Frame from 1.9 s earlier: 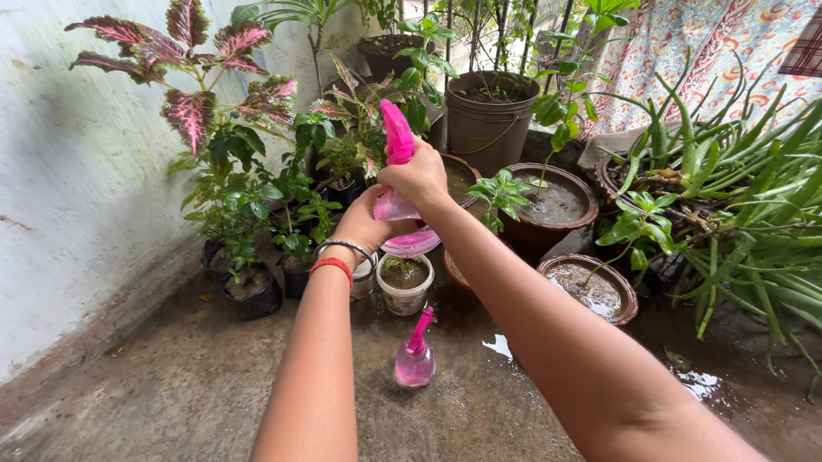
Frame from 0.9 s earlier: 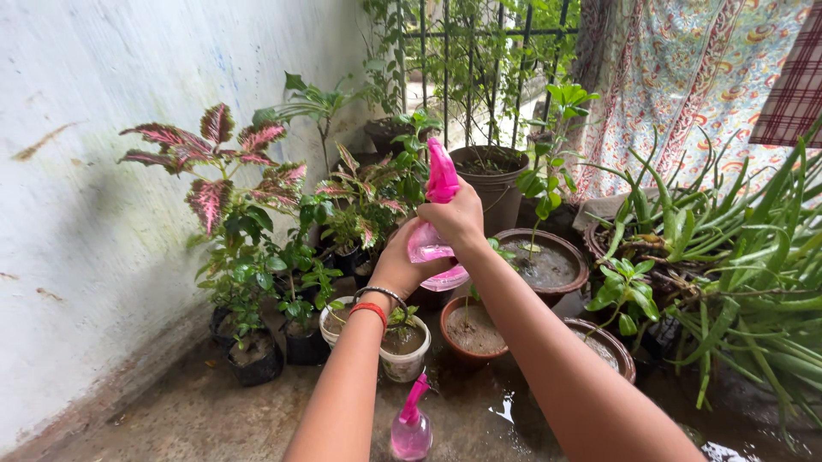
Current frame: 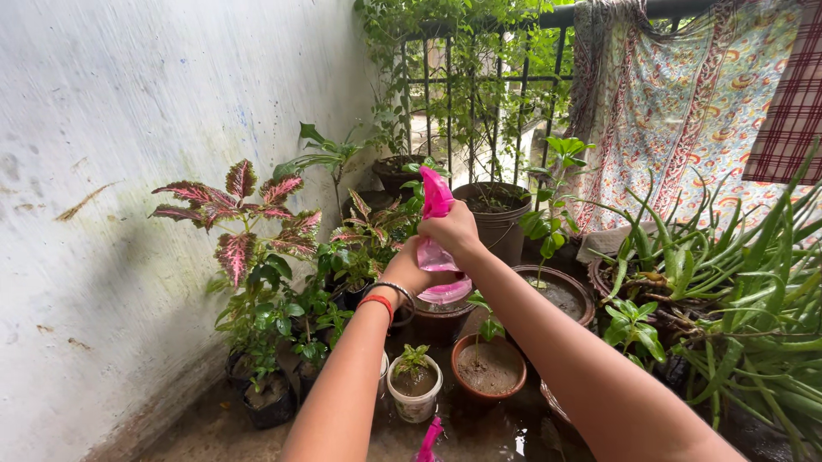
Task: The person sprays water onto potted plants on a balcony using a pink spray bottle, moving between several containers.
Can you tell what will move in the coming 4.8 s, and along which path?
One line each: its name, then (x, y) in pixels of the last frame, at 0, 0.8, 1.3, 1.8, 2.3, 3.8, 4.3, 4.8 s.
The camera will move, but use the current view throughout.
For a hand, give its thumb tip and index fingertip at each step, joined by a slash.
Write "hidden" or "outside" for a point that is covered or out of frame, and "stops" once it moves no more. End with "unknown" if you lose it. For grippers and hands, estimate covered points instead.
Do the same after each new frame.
large pink trigger spray bottle: (438, 248) (381, 243) (377, 242) (389, 238) (430, 237) (484, 273) (472, 246) (446, 264)
left hand: (458, 276)/(448, 249) (401, 273)/(400, 252) (395, 270)/(394, 250) (410, 264)/(401, 241) (450, 263)/(441, 237) (496, 295)/(486, 275) (486, 269)/(471, 242) (462, 285)/(462, 263)
right hand: (424, 231)/(427, 224) (363, 232)/(362, 218) (360, 231)/(360, 222) (371, 222)/(370, 211) (415, 222)/(415, 212) (470, 258)/(474, 245) (462, 230)/(467, 217) (429, 246)/(436, 235)

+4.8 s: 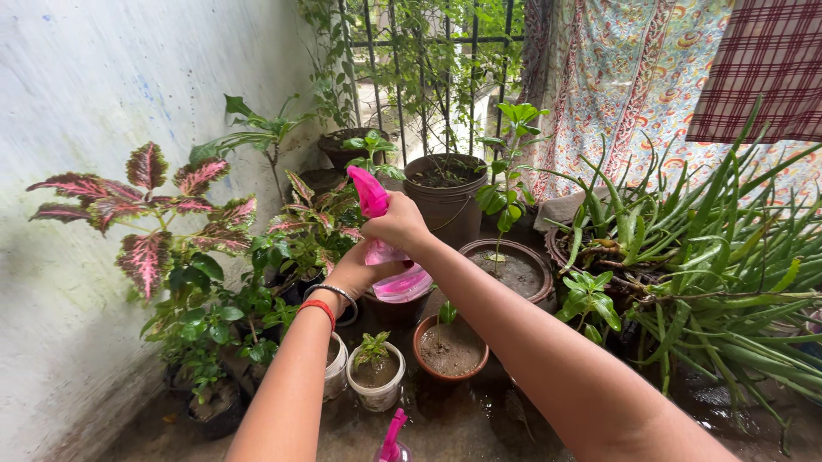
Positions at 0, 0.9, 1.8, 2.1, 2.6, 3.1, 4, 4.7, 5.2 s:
large pink trigger spray bottle: (388, 246) (322, 198) (462, 209) (513, 231) (559, 250) (557, 268) (561, 246) (553, 250) (557, 254)
left hand: (405, 268)/(405, 244) (337, 224)/(337, 198) (486, 246)/(480, 203) (531, 259)/(496, 219) (579, 288)/(551, 244) (575, 304)/(550, 259) (582, 284)/(559, 231) (580, 291)/(549, 231) (580, 292)/(551, 240)
right hand: (367, 228)/(374, 216) (299, 179)/(302, 162) (443, 189)/(449, 182) (502, 207)/(507, 194) (550, 224)/(554, 217) (548, 242)/(554, 228) (551, 215)/(560, 196) (540, 223)/(551, 209) (544, 226)/(549, 211)

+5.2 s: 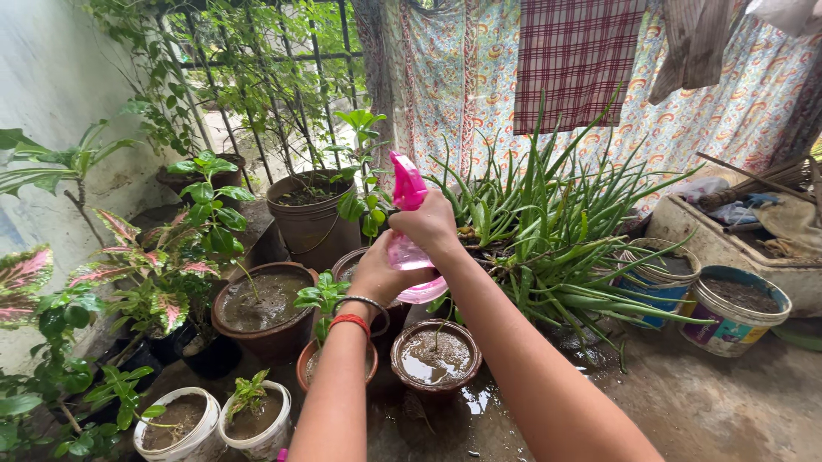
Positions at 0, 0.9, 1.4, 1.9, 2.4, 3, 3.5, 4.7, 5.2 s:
large pink trigger spray bottle: (414, 245) (389, 256) (334, 274) (263, 304) (212, 328) (215, 318) (228, 302) (265, 318) (268, 338)
left hand: (436, 275)/(408, 233) (412, 286)/(384, 241) (363, 302)/(332, 259) (297, 333)/(267, 285) (249, 358)/(221, 315) (251, 350)/(220, 301) (266, 331)/(230, 282) (298, 342)/(274, 298) (297, 361)/(295, 333)
right hand: (397, 221)/(400, 206) (372, 232)/(379, 219) (312, 251)/(315, 224) (234, 285)/(241, 264) (181, 314)/(193, 297) (179, 303)/(188, 273) (191, 286)/(194, 253) (234, 303)/(237, 279) (234, 328)/(235, 306)

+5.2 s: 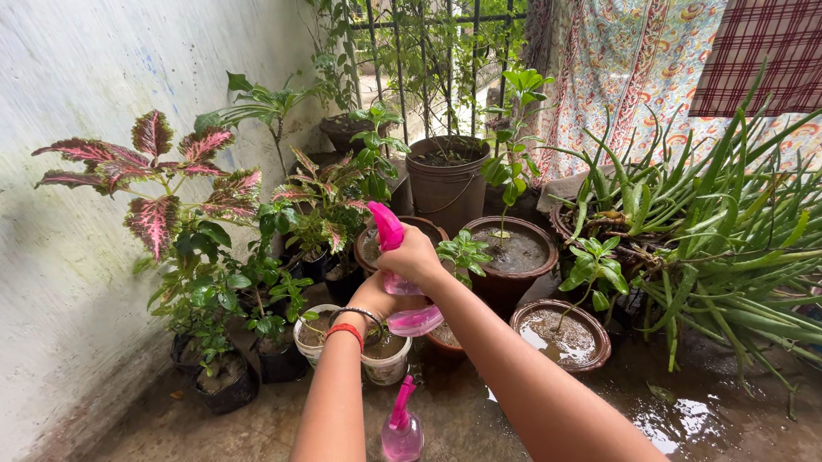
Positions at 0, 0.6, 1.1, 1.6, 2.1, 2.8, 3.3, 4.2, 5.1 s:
large pink trigger spray bottle: (403, 278) (418, 281) (427, 261) (428, 249) (430, 250) (437, 247) (439, 247) (369, 265) (279, 288)
left hand: (425, 306)/(424, 281) (437, 305)/(429, 274) (447, 290)/(432, 254) (452, 273)/(433, 237) (454, 273)/(433, 239) (461, 272)/(440, 234) (461, 273)/(441, 235) (404, 294)/(367, 245) (314, 321)/(275, 268)
right hand: (380, 262)/(382, 243) (400, 261)/(405, 245) (414, 241)/(419, 220) (413, 227)/(416, 201) (415, 229)/(415, 205) (420, 224)/(421, 195) (423, 226)/(420, 196) (344, 244)/(337, 219) (245, 270)/(242, 237)

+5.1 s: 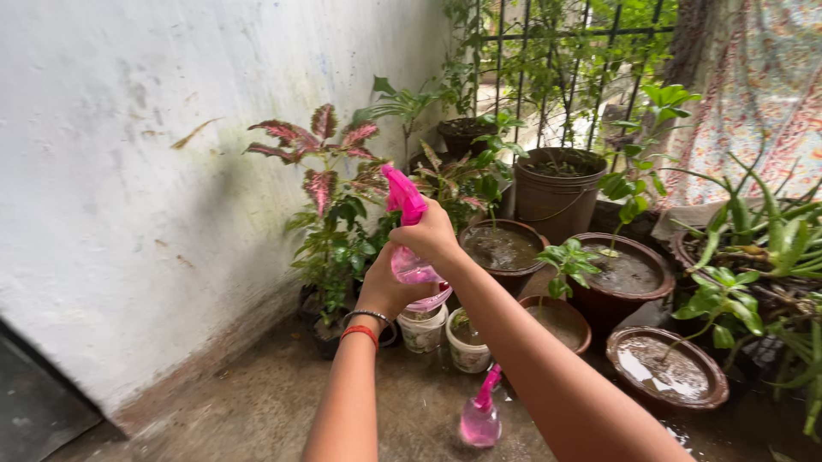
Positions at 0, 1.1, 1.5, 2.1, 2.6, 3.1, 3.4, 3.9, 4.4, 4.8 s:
large pink trigger spray bottle: (414, 255) (366, 238) (379, 228) (395, 226) (400, 242) (429, 259) (437, 257) (449, 254) (452, 249) (424, 245)
left hand: (438, 289)/(408, 240) (396, 269)/(371, 221) (407, 259)/(379, 210) (418, 257)/(393, 206) (424, 268)/(403, 221) (450, 286)/(439, 254) (459, 283)/(449, 256) (472, 280)/(462, 253) (474, 276)/(463, 244) (446, 272)/(432, 238)
right hand: (394, 235)/(394, 209) (346, 214)/(347, 191) (357, 205)/(357, 176) (373, 207)/(377, 186) (376, 223)/(375, 188) (408, 246)/(407, 221) (419, 244)/(419, 220) (432, 239)/(436, 220) (435, 233)/(439, 212) (407, 228)/(409, 205)

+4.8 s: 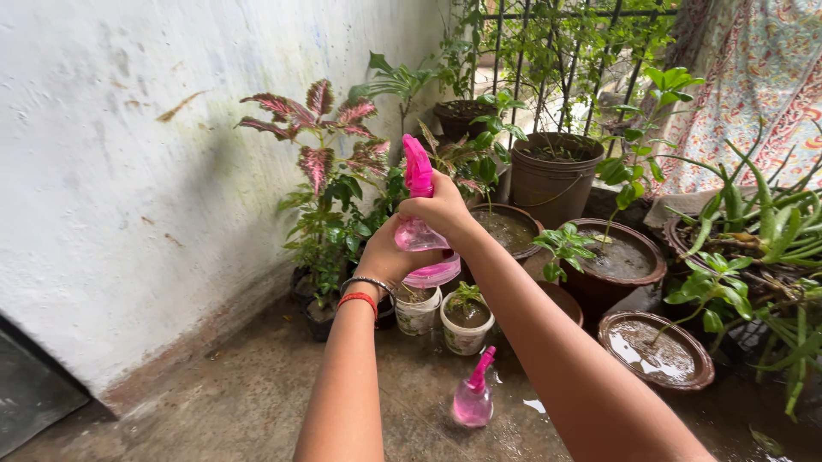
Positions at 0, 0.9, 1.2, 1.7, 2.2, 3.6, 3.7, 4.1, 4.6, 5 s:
large pink trigger spray bottle: (421, 227) (359, 232) (370, 230) (419, 240) (451, 254) (486, 242) (490, 236) (501, 215) (469, 209) (462, 210)
left hand: (445, 255)/(430, 220) (382, 260)/(370, 227) (393, 260)/(377, 226) (442, 271)/(422, 228) (474, 280)/(471, 256) (507, 271)/(496, 236) (514, 261)/(500, 226) (525, 243)/(505, 203) (494, 238)/(470, 191) (486, 239)/(464, 195)
right hand: (404, 210)/(406, 185) (333, 219)/(329, 183) (346, 214)/(343, 182) (401, 221)/(404, 195) (430, 238)/(436, 215) (475, 223)/(482, 201) (480, 217)/(487, 192) (488, 194)/(495, 168) (454, 188)/(463, 161) (447, 186)/(455, 160)

